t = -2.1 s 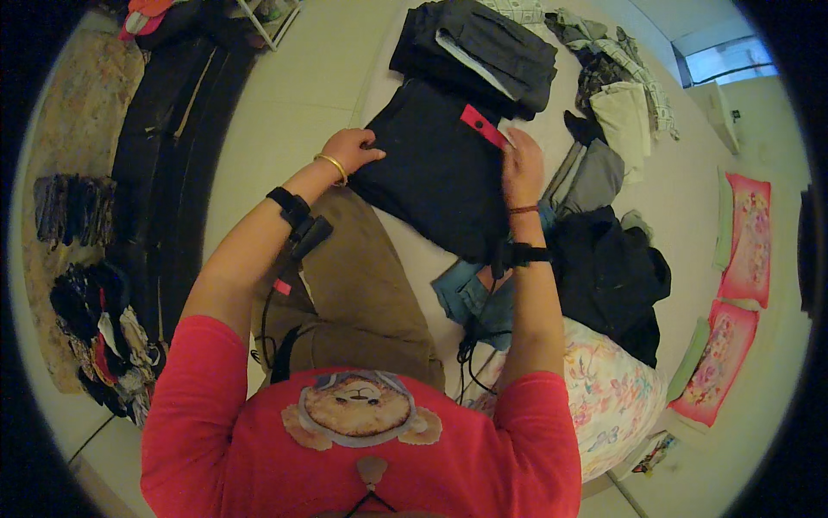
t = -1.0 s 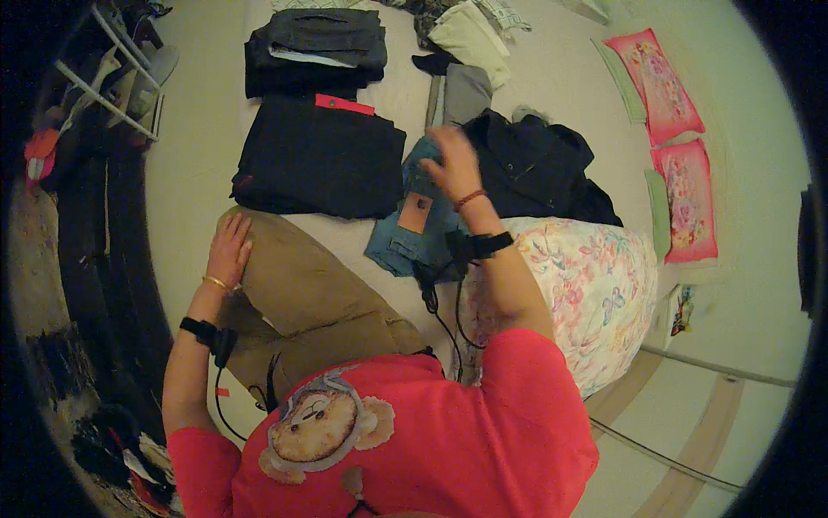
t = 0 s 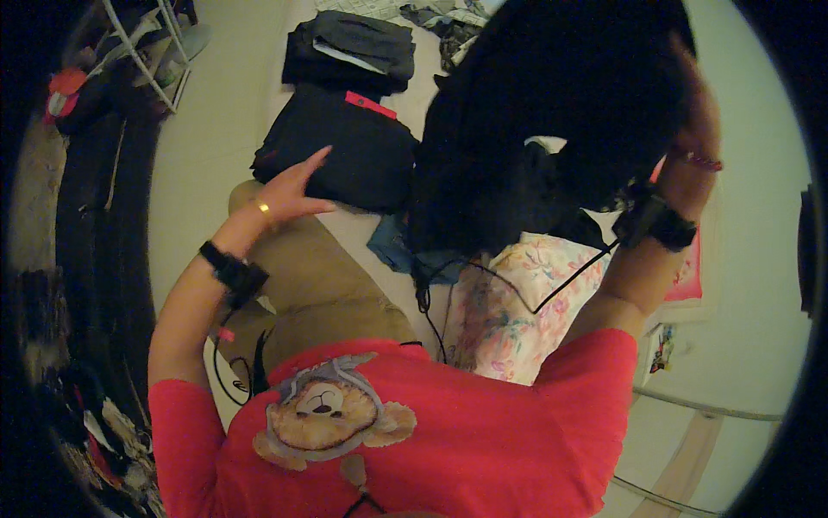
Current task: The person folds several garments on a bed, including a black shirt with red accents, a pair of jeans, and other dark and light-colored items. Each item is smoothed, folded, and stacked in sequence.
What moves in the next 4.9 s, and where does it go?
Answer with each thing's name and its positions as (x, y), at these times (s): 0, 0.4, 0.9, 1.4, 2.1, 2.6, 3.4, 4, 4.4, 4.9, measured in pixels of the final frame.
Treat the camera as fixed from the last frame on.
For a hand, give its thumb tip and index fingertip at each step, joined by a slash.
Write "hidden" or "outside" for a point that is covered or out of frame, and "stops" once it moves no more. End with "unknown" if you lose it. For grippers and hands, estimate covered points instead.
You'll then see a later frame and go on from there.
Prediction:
black shirt with red accents: (550, 97) (490, 49) (430, 61) (372, 90) (237, 120) (315, 233) (329, 186) (325, 187) (303, 228) (311, 219)
left hand: (328, 208)/(324, 149) (349, 220)/(345, 163) (345, 201)/(312, 144) (86, 153)/(83, 142) unknown

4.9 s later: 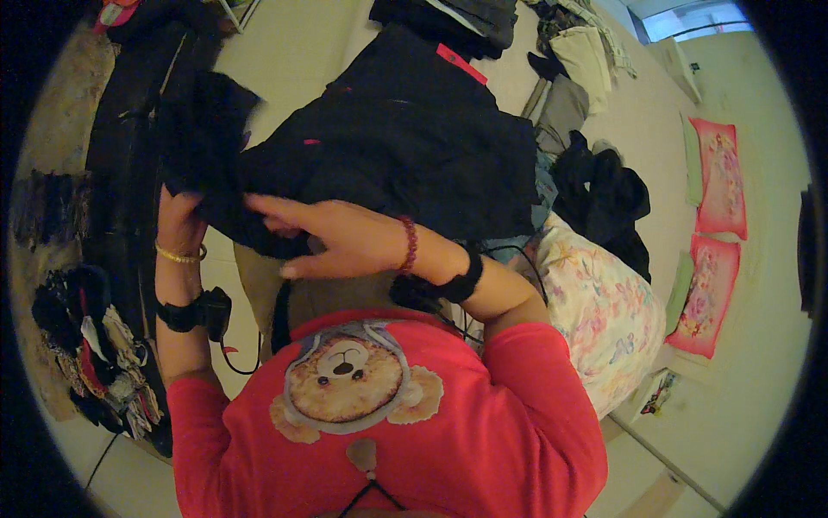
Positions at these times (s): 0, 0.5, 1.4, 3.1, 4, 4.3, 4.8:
black shirt with red accents: (388, 168) (349, 180) (356, 176) (261, 103) (319, 63) (357, 178) (321, 146)
left hand: (190, 184)/(200, 131) (123, 272)/(105, 252) (109, 247)/(105, 219) unknown
right hand: (301, 267)/(261, 194) (508, 153)/(513, 142) (518, 201)/(528, 202) (700, 79)/(683, 53) (630, 153)/(629, 142) (546, 220)/(548, 207) (520, 166)/(521, 146)

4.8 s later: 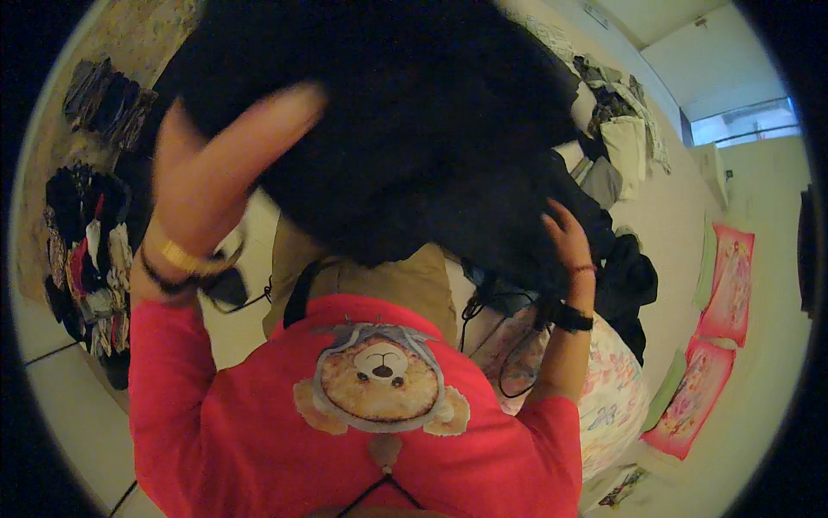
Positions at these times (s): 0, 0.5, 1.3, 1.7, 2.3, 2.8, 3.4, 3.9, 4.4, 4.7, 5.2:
black shirt with red accents: (401, 142) (436, 164) (434, 144) (424, 170) (427, 168) (427, 159) (447, 181) (453, 177) (462, 178) (443, 183) (434, 178)
left hand: (277, 124)/(279, 64) (395, 97)/(389, 99) (350, 172)/(358, 171) (347, 205)/(352, 206) (344, 203)/(348, 200) (361, 111)/(392, 132) (373, 137)/(380, 133) (379, 104)/(383, 106) (387, 152)/(391, 134) (354, 152)/(352, 138) (322, 137)/(338, 146)
right hand: (549, 224)/(554, 207) (504, 109)/(475, 102) (519, 36)/(513, 34) (485, 71)/(488, 69) (500, 61)/(501, 60) (483, 69)/(474, 52) (448, 177)/(440, 159) (443, 121)/(453, 113) (389, 152)/(398, 123) (441, 153)/(449, 128) (377, 211)/(373, 171)

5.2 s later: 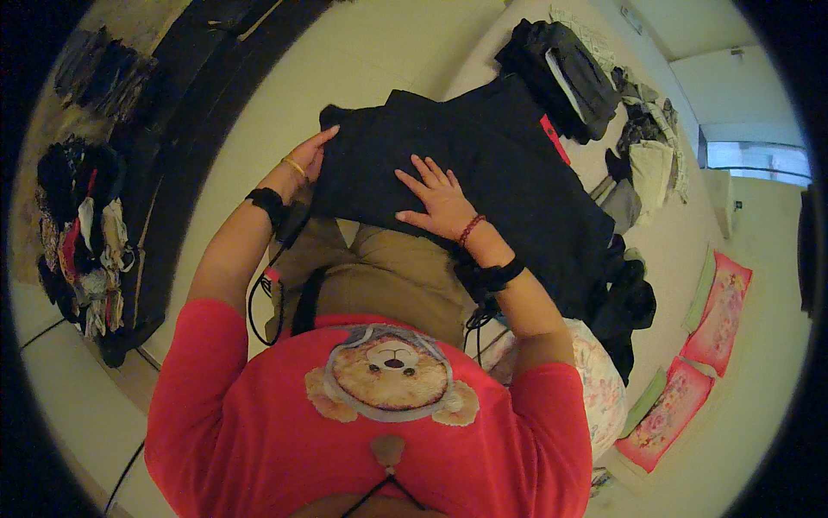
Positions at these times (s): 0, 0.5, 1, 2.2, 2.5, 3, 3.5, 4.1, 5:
black shirt with red accents: (459, 188) (466, 187) (478, 187) (489, 208) (484, 211) (471, 204) (467, 201) (460, 195) (503, 207)
left hand: (339, 127)/(355, 136) (339, 124)/(343, 120) (379, 166)/(399, 130) (377, 147)/(376, 150) (383, 146)/(383, 131) (355, 136)/(353, 116) (353, 141)/(350, 122) (354, 143)/(350, 123) (413, 122)/(409, 101)
right hand: (396, 220)/(395, 174) (388, 188)/(392, 161) (411, 139)/(410, 125) (442, 129)/(457, 108) (476, 179)/(476, 163) (578, 253)/(583, 260) (570, 247)/(583, 253) (530, 240)/(542, 221) (611, 277)/(617, 271)

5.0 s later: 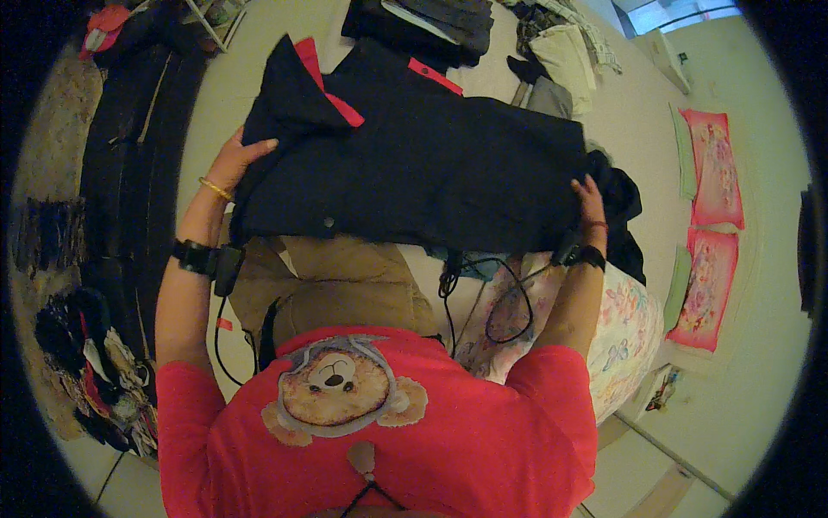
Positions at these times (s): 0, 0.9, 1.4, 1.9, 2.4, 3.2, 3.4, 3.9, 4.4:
black shirt with red accents: (408, 168) (411, 177) (399, 181) (380, 177) (383, 176) (374, 177) (389, 177) (379, 177) (381, 181)
left hand: (274, 141)/(270, 124) (284, 146)/(281, 128) (288, 146)/(286, 129) (288, 149)/(286, 132) (291, 148)/(290, 128) (276, 146)/(276, 129) (264, 147)/(264, 131) (254, 157)/(252, 139) (253, 163)/(249, 145)
right hand: (569, 181)/(574, 172) (533, 200)/(549, 202) (492, 195)/(504, 159) (435, 183)/(443, 163) (517, 152)/(528, 141) (493, 175)/(500, 146) (541, 183)/(548, 174) (503, 149)/(504, 130) (509, 183)/(505, 168)

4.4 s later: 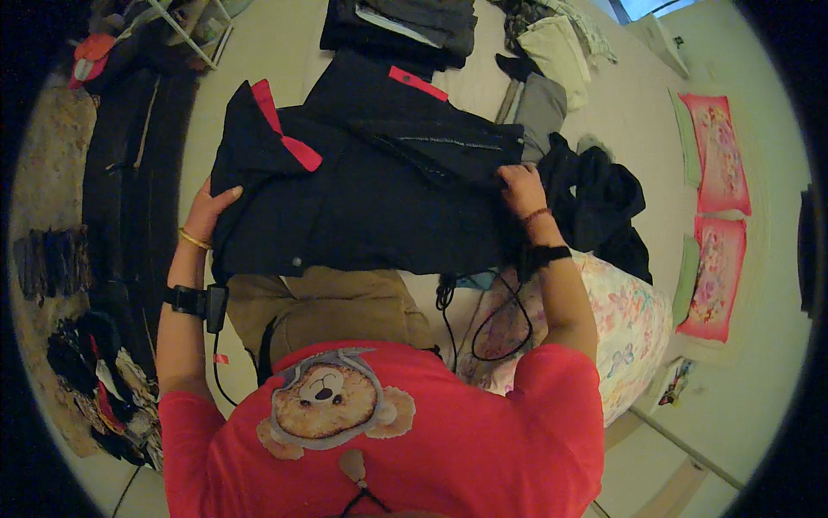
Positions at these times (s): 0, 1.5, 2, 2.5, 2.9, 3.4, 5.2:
black shirt with red accents: (369, 197) (376, 199) (373, 194) (361, 190) (362, 185) (357, 190) (326, 201)
left hand: (239, 189)/(235, 170) (239, 194)/(234, 175) (238, 198)/(235, 179) (225, 210)/(221, 194) (225, 211)/(222, 198) (223, 206)/(222, 196) (228, 193)/(229, 178)
right hand: (503, 187)/(499, 172) (532, 175)/(530, 166) (521, 163)/(520, 154) (487, 121)/(483, 107) (491, 103)/(495, 92) (511, 174)/(521, 180) (422, 221)/(405, 198)

